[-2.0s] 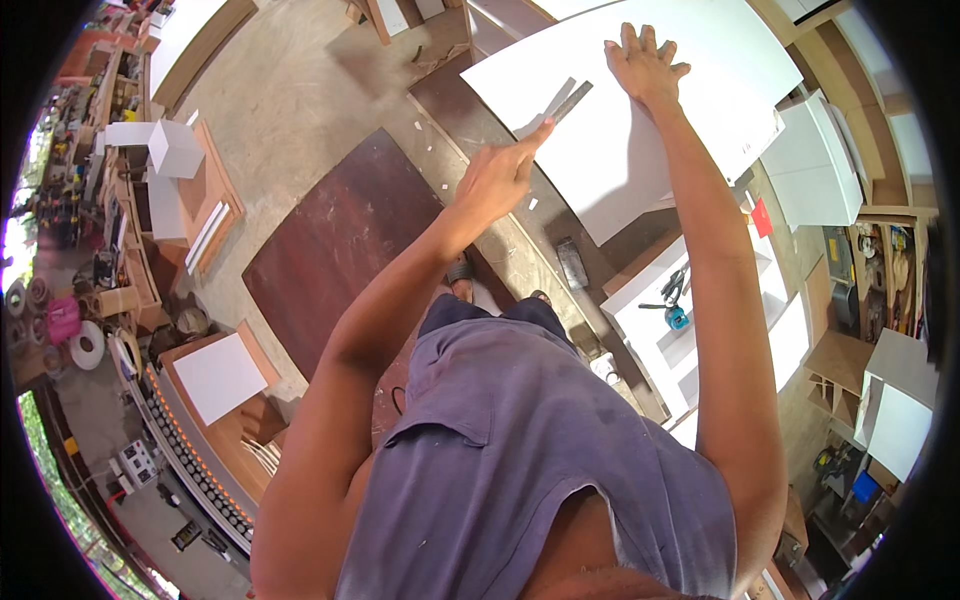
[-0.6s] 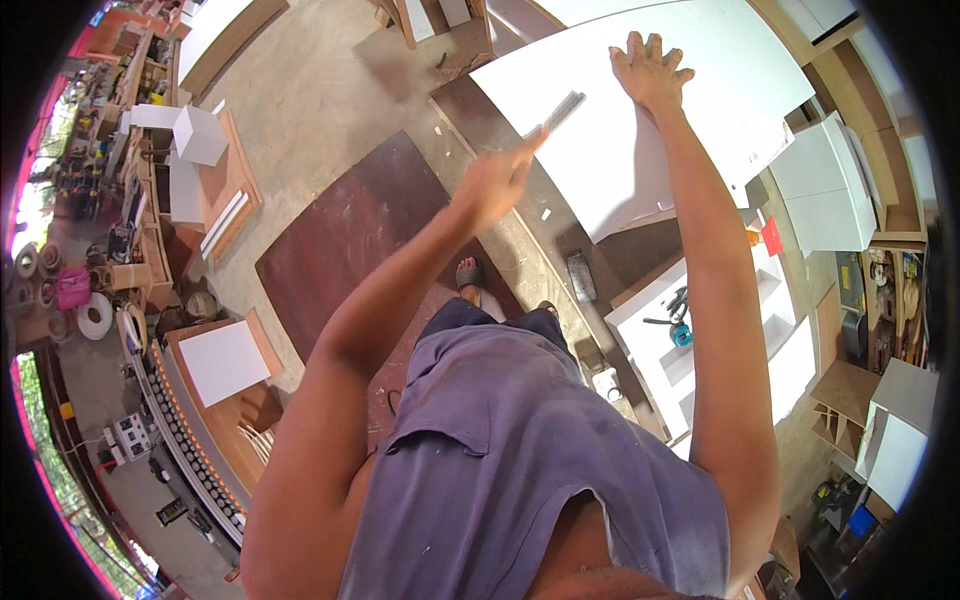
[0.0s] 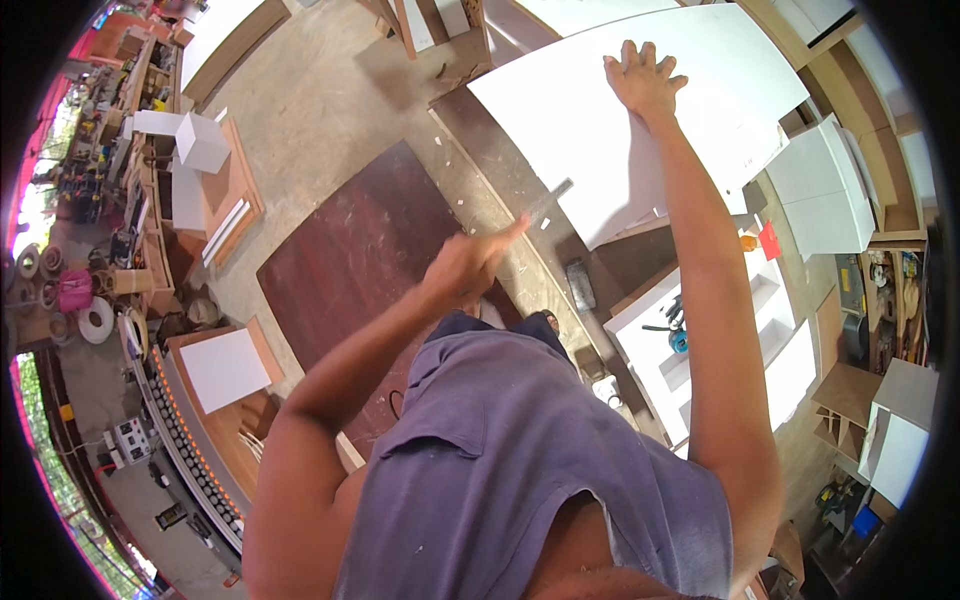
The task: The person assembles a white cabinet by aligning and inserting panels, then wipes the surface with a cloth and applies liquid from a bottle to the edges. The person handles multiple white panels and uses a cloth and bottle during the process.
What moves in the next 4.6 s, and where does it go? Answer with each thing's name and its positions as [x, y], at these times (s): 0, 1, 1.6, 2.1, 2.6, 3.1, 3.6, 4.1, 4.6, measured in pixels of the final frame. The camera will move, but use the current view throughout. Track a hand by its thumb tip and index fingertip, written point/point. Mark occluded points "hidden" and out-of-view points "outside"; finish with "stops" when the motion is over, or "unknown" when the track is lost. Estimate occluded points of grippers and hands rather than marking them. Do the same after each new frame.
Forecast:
flat metal file: [540, 207] [560, 165] [544, 126] [576, 241] [541, 121] [527, 172] [529, 95] [515, 127] [511, 158]
left hand: [501, 230]/[525, 204] [522, 225]/[548, 191] [527, 179]/[542, 143] [534, 261]/[565, 233] [514, 173]/[535, 138] [490, 202]/[514, 173] [498, 137]/[513, 116] [481, 162]/[499, 139] [481, 191]/[502, 158]
right hand: [614, 61]/[633, 45] [608, 56]/[627, 41] [601, 55]/[621, 37] [613, 65]/[631, 52] [609, 60]/[628, 44] [597, 44]/[602, 26] [590, 37]/[596, 20] stops

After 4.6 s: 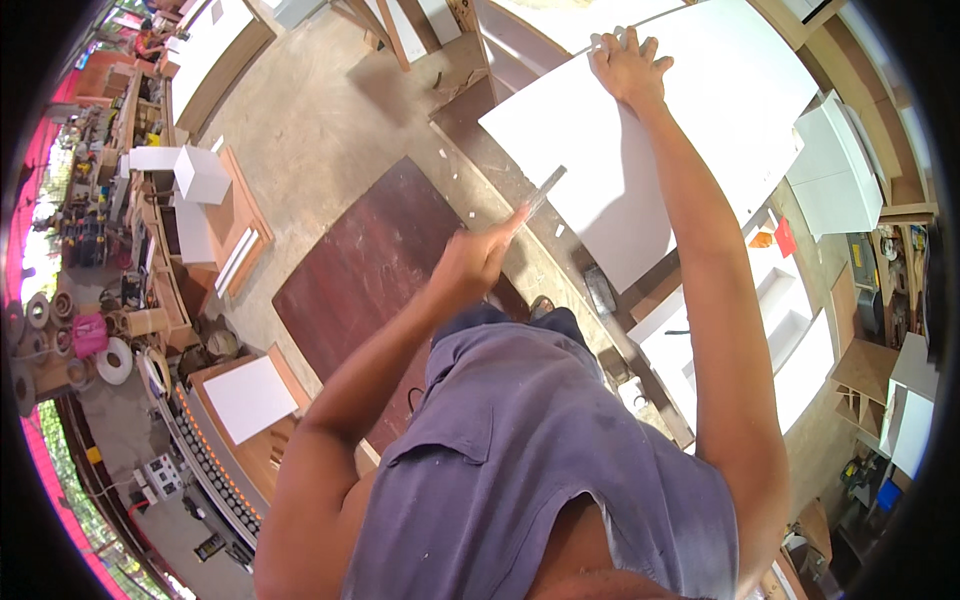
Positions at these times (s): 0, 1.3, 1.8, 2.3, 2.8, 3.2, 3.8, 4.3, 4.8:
flat metal file: [535, 199] [546, 146] [568, 245] [542, 147] [563, 196] [599, 249] [503, 110] [512, 176] [520, 162]
left hand: [507, 236]/[526, 201] [522, 205]/[533, 174] [529, 273]/[550, 239] [522, 208]/[537, 170] [545, 242]/[561, 202] [550, 274]/[580, 229] [490, 166]/[500, 130] [480, 208]/[501, 176] [487, 199]/[502, 167]

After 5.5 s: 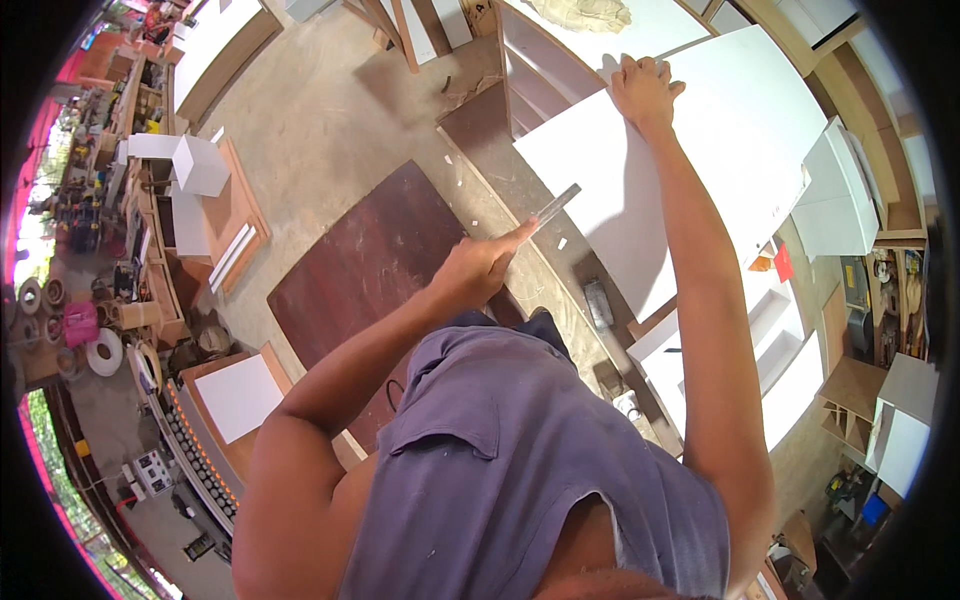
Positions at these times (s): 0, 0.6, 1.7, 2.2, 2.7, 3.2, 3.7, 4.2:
flat metal file: [543, 216] [548, 158] [531, 142] [525, 160] [546, 124] [523, 158] [528, 122] [517, 129]
left hand: [512, 247]/[533, 215] [523, 189]/[544, 162] [501, 182]/[522, 153] [490, 193]/[516, 163] [508, 157]/[535, 131] [495, 174]/[521, 147] [502, 150]/[521, 121] [497, 165]/[511, 137]

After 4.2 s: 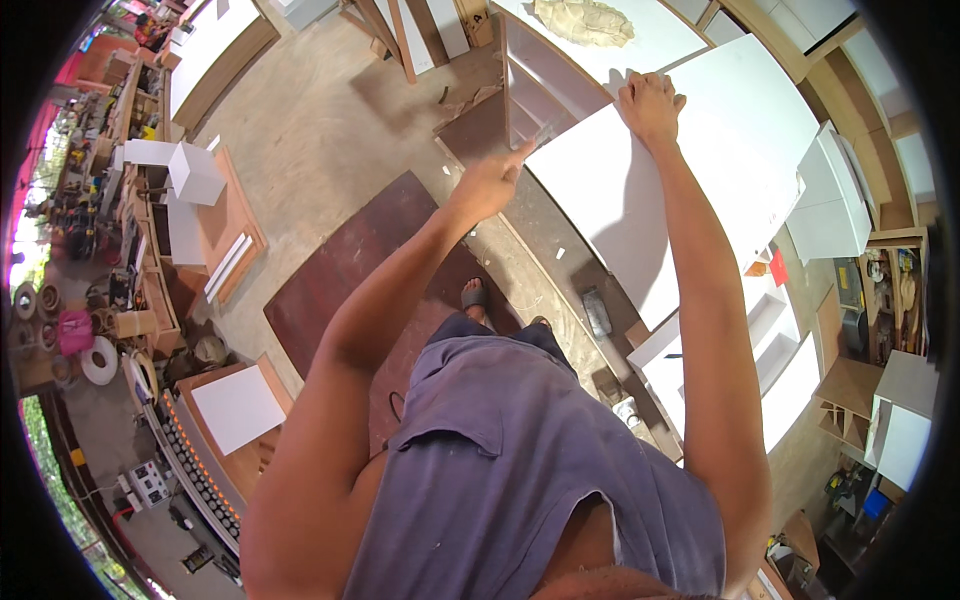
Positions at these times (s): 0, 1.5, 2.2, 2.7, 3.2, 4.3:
flat metal file: [534, 142] [567, 185] [589, 207] [606, 295] [603, 233] [561, 147]
left hand: [513, 176]/[527, 150] [570, 285]/[592, 233] [588, 283]/[606, 241] [591, 361]/[619, 328] [580, 284]/[606, 245] [534, 202]/[553, 163]
right hand: [626, 92]/[631, 84] [613, 82]/[612, 78] [616, 83]/[614, 82] [624, 85]/[620, 88] [630, 87]/[621, 93] [628, 91]/[627, 95]

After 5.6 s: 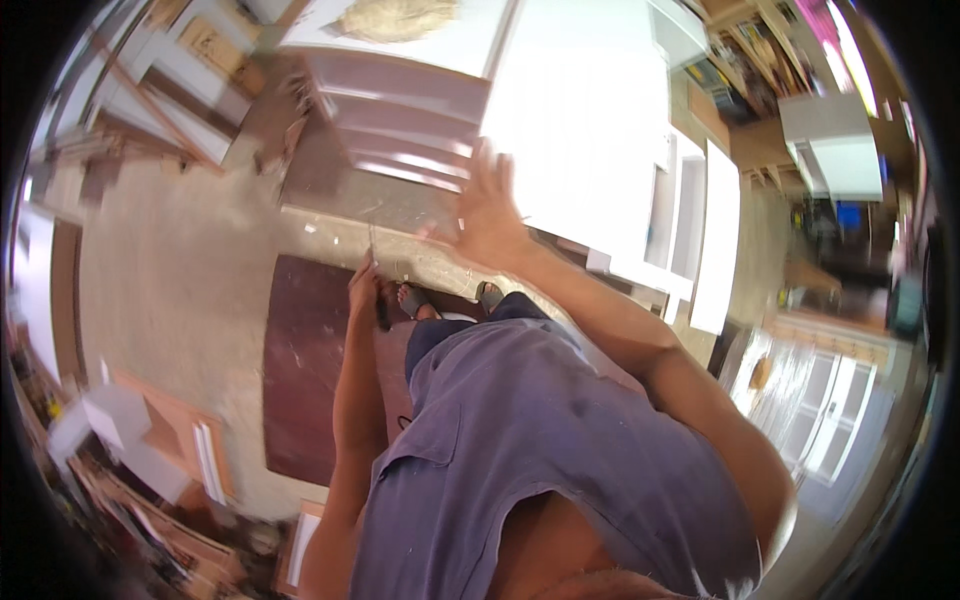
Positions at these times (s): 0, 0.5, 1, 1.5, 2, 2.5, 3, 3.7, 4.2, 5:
flat metal file: [372, 258] [391, 340] [641, 248] [637, 219] stops
chisel with yellow and black handle: hidden hidden [633, 220] [612, 225] [647, 238] [602, 357] [617, 317] [524, 292] [427, 261] [613, 315]
left hand: [381, 260]/[382, 249] [389, 335]/[386, 320] [640, 256]/[632, 244] [618, 231]/[606, 217] [642, 222]/[633, 211] [586, 343]/[582, 339] [612, 291]/[606, 278] [534, 237]/[529, 209] [445, 203]/[437, 177] [621, 269]/[620, 251]
right hand: [432, 226]/[444, 168] [593, 275]/[599, 232] [603, 393]/[600, 404] [634, 368]/[616, 371] [662, 304]/[645, 310] [650, 218]/[640, 185] [543, 122]/[526, 72] [559, 101]/[550, 62] [560, 101]/[552, 61] [551, 99]/[540, 59]

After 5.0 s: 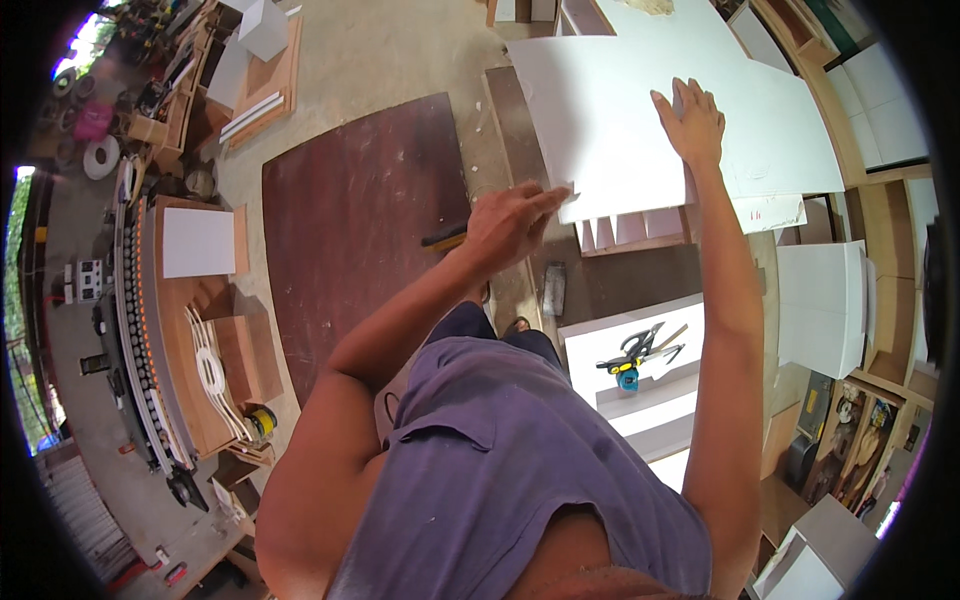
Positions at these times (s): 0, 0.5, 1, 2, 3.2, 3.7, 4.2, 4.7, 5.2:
chisel with yellow and black handle: [495, 222] [465, 86] [468, 105] [478, 99] [517, 219] [489, 81] [524, 231] [524, 190] [504, 81]
left hand: [551, 215]/[567, 197] [514, 69]/[527, 55] [518, 100]/[541, 84] [517, 68]/[522, 50] [558, 198]/[566, 177] [511, 47]/[515, 30] [566, 234]/[581, 221] [552, 163]/[552, 142] [514, 49]/[511, 36]
right hand: [656, 98]/[680, 81] [661, 106]/[685, 88] [660, 103]/[684, 85] [665, 107]/[687, 88] [601, 76]/[624, 56] stops

